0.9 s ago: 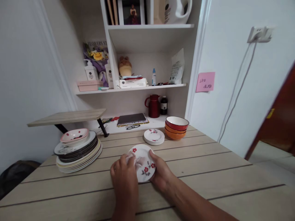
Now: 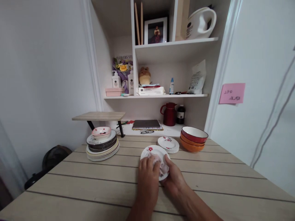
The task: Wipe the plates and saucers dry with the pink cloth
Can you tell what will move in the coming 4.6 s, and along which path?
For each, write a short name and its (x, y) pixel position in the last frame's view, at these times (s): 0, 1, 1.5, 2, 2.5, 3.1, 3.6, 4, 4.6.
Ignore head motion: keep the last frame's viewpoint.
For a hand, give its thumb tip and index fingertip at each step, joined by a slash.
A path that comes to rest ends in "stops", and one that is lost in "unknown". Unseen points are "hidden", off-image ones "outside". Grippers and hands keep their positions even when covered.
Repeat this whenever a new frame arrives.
white saucer with red flowers: (155, 162) (155, 163) (154, 163) (155, 164) (150, 169) (149, 171) (149, 169) (155, 164) (152, 168)
pink cloth: (158, 163) (156, 162) (158, 165) (153, 161) (145, 158) (148, 159) (155, 165) (153, 163) (147, 162)
left hand: (155, 168)/(159, 162) (155, 168)/(154, 154) (158, 169)/(155, 164) (149, 168)/(151, 161) (143, 165)/(145, 160) (145, 165)/(146, 157) (153, 170)/(156, 161) (151, 169)/(153, 164) (143, 168)/(146, 162)
right hand: (161, 156)/(155, 157) (162, 156)/(153, 156) (162, 156)/(152, 156) (162, 156)/(153, 156) (157, 159)/(149, 160) (154, 160)/(148, 162) (156, 158)/(150, 160) (162, 156)/(153, 156) (158, 159)/(149, 160)

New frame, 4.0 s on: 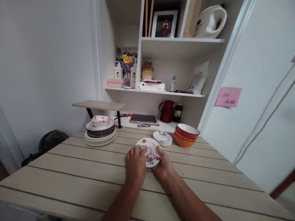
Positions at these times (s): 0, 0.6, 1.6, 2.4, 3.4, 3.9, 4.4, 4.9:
white saucer with red flowers: (148, 152) (144, 155) (140, 158) (141, 159) (144, 155) (140, 160) (147, 152) (143, 158)
pink cloth: (147, 152) (141, 150) (142, 151) (143, 150) (140, 151) (142, 151) (149, 156) (136, 150)
left hand: (144, 157)/(146, 152) (137, 155)/(140, 150) (142, 156)/(145, 150) (140, 155)/(142, 148) (137, 155)/(138, 150) (139, 154)/(140, 148) (145, 160)/(149, 153) (134, 153)/(133, 148)
right hand: (155, 146)/(147, 146) (151, 148)/(143, 149) (148, 148)/(141, 150) (147, 148)/(140, 150) (152, 147)/(143, 148) (147, 148)/(139, 150) (156, 144)/(145, 145) (149, 147)/(141, 149)

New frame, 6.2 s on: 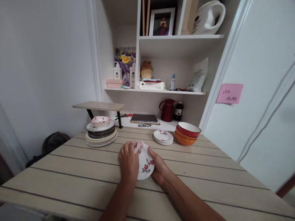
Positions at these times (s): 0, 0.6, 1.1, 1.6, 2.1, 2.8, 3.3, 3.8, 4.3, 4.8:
white saucer with red flowers: (142, 161) (153, 148) (144, 158) (148, 154) (149, 151) (145, 158) (148, 155) (146, 156) (148, 156) (146, 159)
pink cloth: (138, 147) (153, 156) (148, 151) (141, 150) (156, 158) (150, 151) (142, 148) (153, 153) (143, 149) (147, 151)
left hand: (136, 151)/(136, 145) (149, 162)/(153, 156) (147, 157)/(150, 150) (139, 154)/(142, 148) (152, 163)/(159, 158) (149, 158)/(153, 151) (141, 154)/(144, 146) (153, 162)/(157, 154) (142, 155)/(146, 148) (147, 157)/(150, 149)
right hand: (148, 147)/(140, 150) (163, 140)/(151, 141) (152, 145)/(144, 147) (155, 144)/(147, 146) (158, 142)/(148, 145) (153, 145)/(145, 148) (155, 143)/(146, 146) (155, 144)/(146, 147) (154, 144)/(145, 147) (152, 145)/(144, 148)

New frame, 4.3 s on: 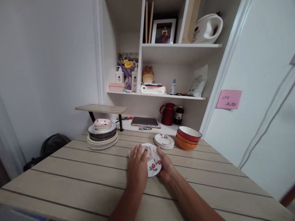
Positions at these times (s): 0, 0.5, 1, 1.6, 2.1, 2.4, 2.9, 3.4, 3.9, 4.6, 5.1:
white saucer with red flowers: (149, 160) (148, 163) (151, 155) (150, 157) (147, 162) (149, 158) (149, 159) (145, 164) (149, 160) (148, 162) (146, 163)
pink cloth: (145, 153) (149, 155) (160, 161) (157, 161) (148, 158) (157, 163) (147, 160) (151, 163) (154, 163) (154, 166) (142, 160)
left hand: (144, 159)/(147, 152) (149, 161)/(152, 153) (157, 168)/(162, 161) (152, 163)/(156, 155) (141, 156)/(142, 149) (152, 163)/(156, 154) (140, 158)/(141, 151) (146, 160)/(149, 151) (146, 160)/(148, 150) (147, 162)/(149, 153) (136, 157)/(136, 150)
right hand: (156, 148)/(147, 151) (153, 149)/(146, 152) (158, 147)/(149, 151) (158, 147)/(148, 150) (153, 149)/(144, 151) (157, 148)/(147, 150) (156, 148)/(148, 151) (151, 149)/(143, 153) (154, 148)/(146, 151) (152, 149)/(144, 152) (150, 152)/(146, 154)

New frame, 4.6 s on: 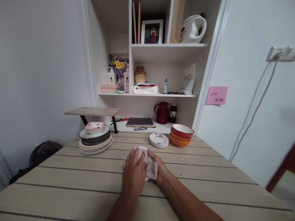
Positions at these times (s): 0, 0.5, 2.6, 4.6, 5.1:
white saucer with red flowers: (142, 163) (141, 164) (161, 139) (158, 139) (158, 139)
pink cloth: (149, 166) (137, 161) (145, 175) hidden hidden
left hand: (142, 163)/(144, 154) (130, 159)/(131, 152) (138, 170)/(143, 163) (143, 169)/(142, 164) unknown
right hand: (146, 150)/(138, 153) (144, 153)/(141, 155) (167, 139)/(167, 143) (105, 134)/(103, 127) (99, 132)/(99, 132)

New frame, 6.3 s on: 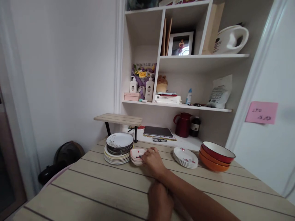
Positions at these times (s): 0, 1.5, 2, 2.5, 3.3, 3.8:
pink cloth: hidden (168, 191) (168, 188) (166, 188) (169, 173) (175, 177)
pink square cartoon dish: (138, 154) (142, 159) (142, 159) (144, 149) (177, 175) (178, 175)
left hand: (168, 189)/(168, 184) (167, 191)/(170, 184) (166, 189)/(170, 184) (164, 187)/(168, 185) (169, 177)/(165, 164) (172, 183)/(175, 171)
right hand: (144, 164)/(144, 162) (148, 150)/(148, 152) (143, 156)/(142, 155) (147, 143)/(145, 141) (179, 177)/(173, 162) (174, 170)/(171, 166)

